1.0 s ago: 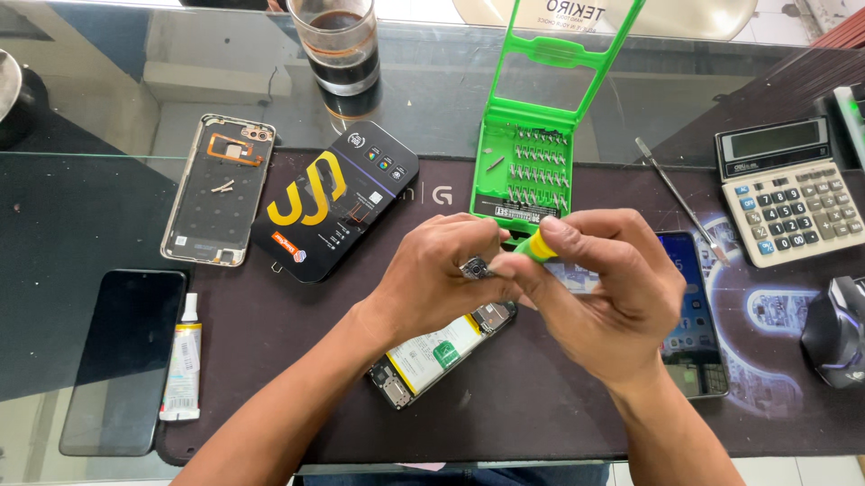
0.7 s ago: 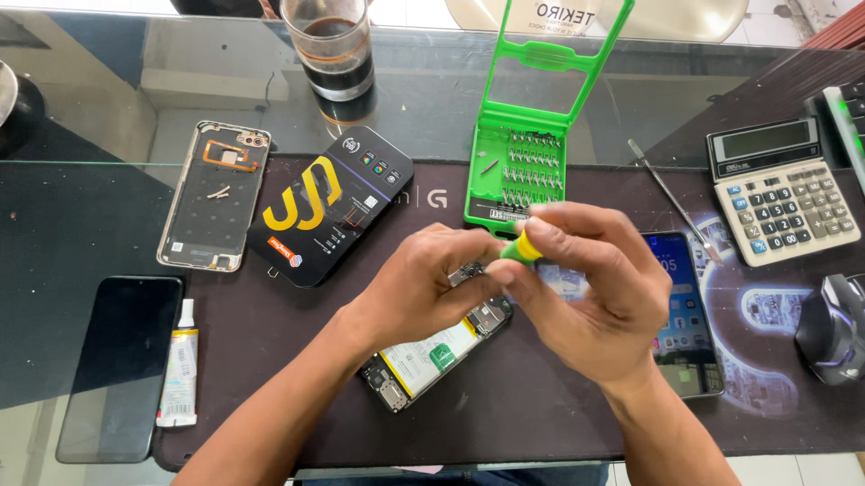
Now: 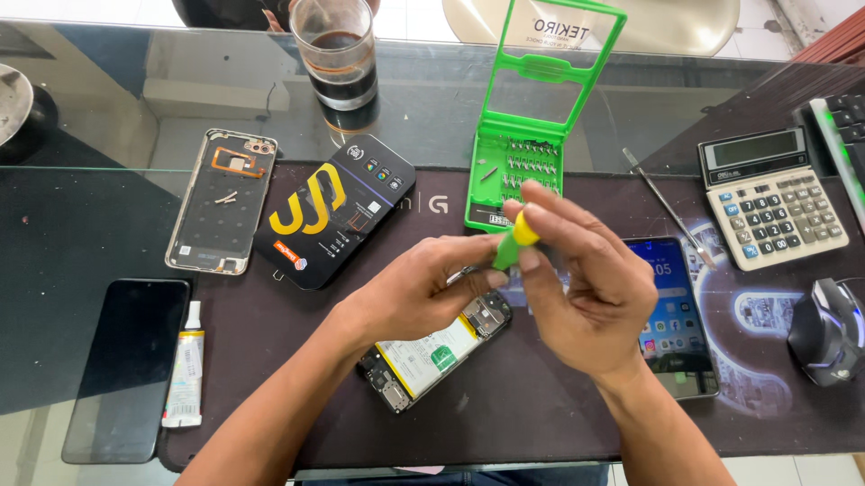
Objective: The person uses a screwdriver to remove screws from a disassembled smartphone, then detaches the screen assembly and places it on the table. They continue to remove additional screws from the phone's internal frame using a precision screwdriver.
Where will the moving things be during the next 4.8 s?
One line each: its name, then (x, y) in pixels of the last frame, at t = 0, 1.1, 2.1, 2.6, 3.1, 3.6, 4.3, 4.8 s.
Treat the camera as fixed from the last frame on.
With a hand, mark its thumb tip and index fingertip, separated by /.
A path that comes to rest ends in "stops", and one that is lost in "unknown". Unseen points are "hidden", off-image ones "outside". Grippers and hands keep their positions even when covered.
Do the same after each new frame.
green and yellow precision screwdriver: (508, 250) (515, 253) (519, 248) (519, 248) (541, 248) (527, 251) (524, 253) (555, 237)
left hand: (509, 286)/(521, 244) (518, 300)/(506, 242) (506, 271)/(492, 266) (509, 282)/(484, 256) (476, 273)/(480, 264) (499, 283)/(504, 272) (499, 281)/(504, 273) (484, 293)/(480, 273)
right hand: (524, 250)/(535, 220) (524, 248)/(537, 211) (501, 265)/(533, 203) (506, 252)/(545, 193) (566, 235)/(595, 178) (539, 246)/(565, 190) (536, 248)/(564, 195) (592, 222)/(632, 162)

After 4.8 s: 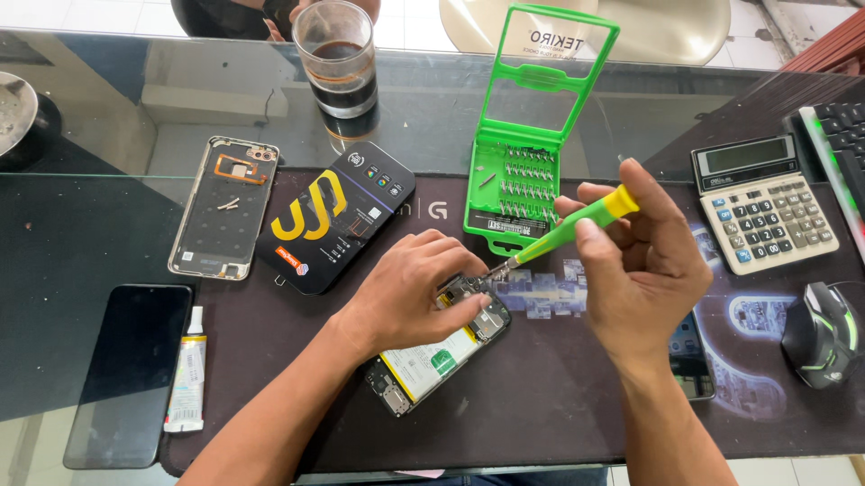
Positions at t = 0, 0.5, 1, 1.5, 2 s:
green and yellow precision screwdriver: (551, 242) (552, 232) (566, 237) (565, 328) (576, 336)
left hand: (482, 297)/(478, 277) (483, 262)/(481, 255) (479, 260)/(490, 249) (478, 315)/(485, 283) (447, 301)/(437, 272)
right hand: (587, 227)/(625, 169) (597, 207)/(638, 155) (592, 204)/(631, 153) (552, 288)/(563, 265) (537, 254)/(560, 236)

